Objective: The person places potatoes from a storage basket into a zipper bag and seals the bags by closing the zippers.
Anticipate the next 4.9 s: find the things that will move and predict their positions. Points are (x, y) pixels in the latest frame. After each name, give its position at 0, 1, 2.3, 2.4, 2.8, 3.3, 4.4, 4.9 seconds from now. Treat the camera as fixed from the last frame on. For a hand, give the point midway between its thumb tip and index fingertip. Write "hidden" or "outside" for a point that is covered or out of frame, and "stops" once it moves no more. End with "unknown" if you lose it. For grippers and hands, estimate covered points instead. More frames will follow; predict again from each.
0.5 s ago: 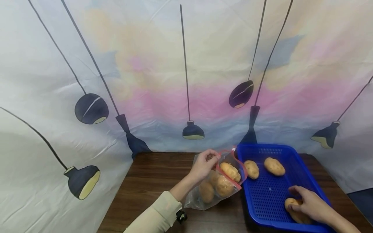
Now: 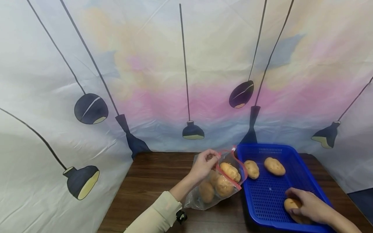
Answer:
large yellow potato: (297, 211) (268, 185) (231, 163) (230, 163) (230, 163) (227, 162) (224, 164) (223, 164)
right hand: (282, 204) (258, 180) (226, 158) (225, 158) (225, 160) (223, 161) (248, 149) (247, 158)

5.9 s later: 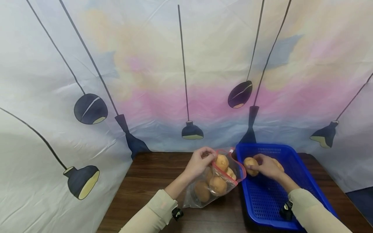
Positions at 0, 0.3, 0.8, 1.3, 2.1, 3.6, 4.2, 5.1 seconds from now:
large yellow potato: (221, 163) (221, 163) (219, 162) (217, 163) (210, 168) hidden hidden hidden
small yellow potato: (251, 166) (254, 162) (251, 155) (240, 154) (232, 159) (226, 168) (223, 168) (223, 168)
right hand: (247, 163) (249, 158) (247, 150) (235, 151) (228, 156) (228, 157) (251, 146) (267, 157)

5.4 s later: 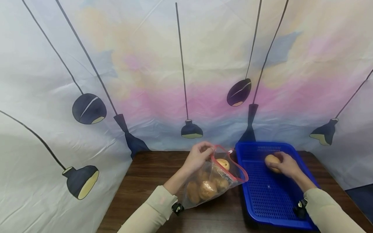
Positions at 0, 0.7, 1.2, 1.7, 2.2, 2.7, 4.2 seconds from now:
oval yellow potato: (274, 163) (272, 165) (264, 156) (249, 149) (231, 155) (225, 157) (225, 172)
right hand: (268, 159) (268, 162) (260, 154) (244, 148) (226, 154) (220, 156) (234, 160)

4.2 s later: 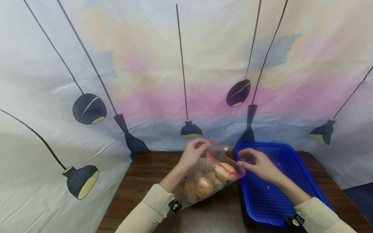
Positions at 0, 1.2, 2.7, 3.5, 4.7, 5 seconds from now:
clear zipper bag with red seal: (208, 176) (211, 169) (211, 172) (212, 173) (201, 166) (202, 163)
left hand: (206, 145) (192, 137) (204, 167) (202, 167) (172, 146) (167, 142)
right hand: (234, 159) (227, 150) (224, 153) (221, 132) (222, 148) (227, 153)

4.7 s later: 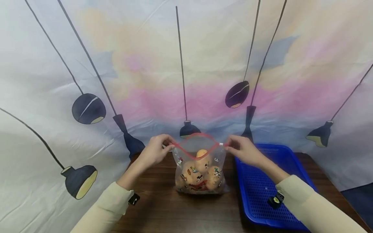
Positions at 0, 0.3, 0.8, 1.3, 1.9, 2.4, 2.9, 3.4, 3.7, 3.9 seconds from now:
clear zipper bag with red seal: (199, 166) (201, 163) (201, 170) (201, 170) (201, 172) (199, 172) (201, 173) (202, 175) stops
left hand: (171, 146) (166, 143) (168, 144) (180, 141) (221, 156) (219, 157) (211, 156) (197, 155) (188, 153) (186, 152)
right hand: (221, 148) (225, 154) (225, 156) (223, 156) (221, 160) (221, 160) (225, 162) (229, 164) stops

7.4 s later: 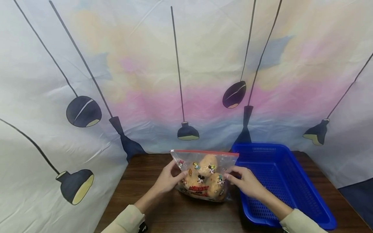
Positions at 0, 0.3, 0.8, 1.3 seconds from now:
clear zipper bag with red seal: (203, 175) (200, 173) (195, 175) (193, 180)
left hand: (182, 167) (178, 161) (173, 156) (173, 161)
right hand: (219, 177) (218, 170) (213, 160) (210, 166)

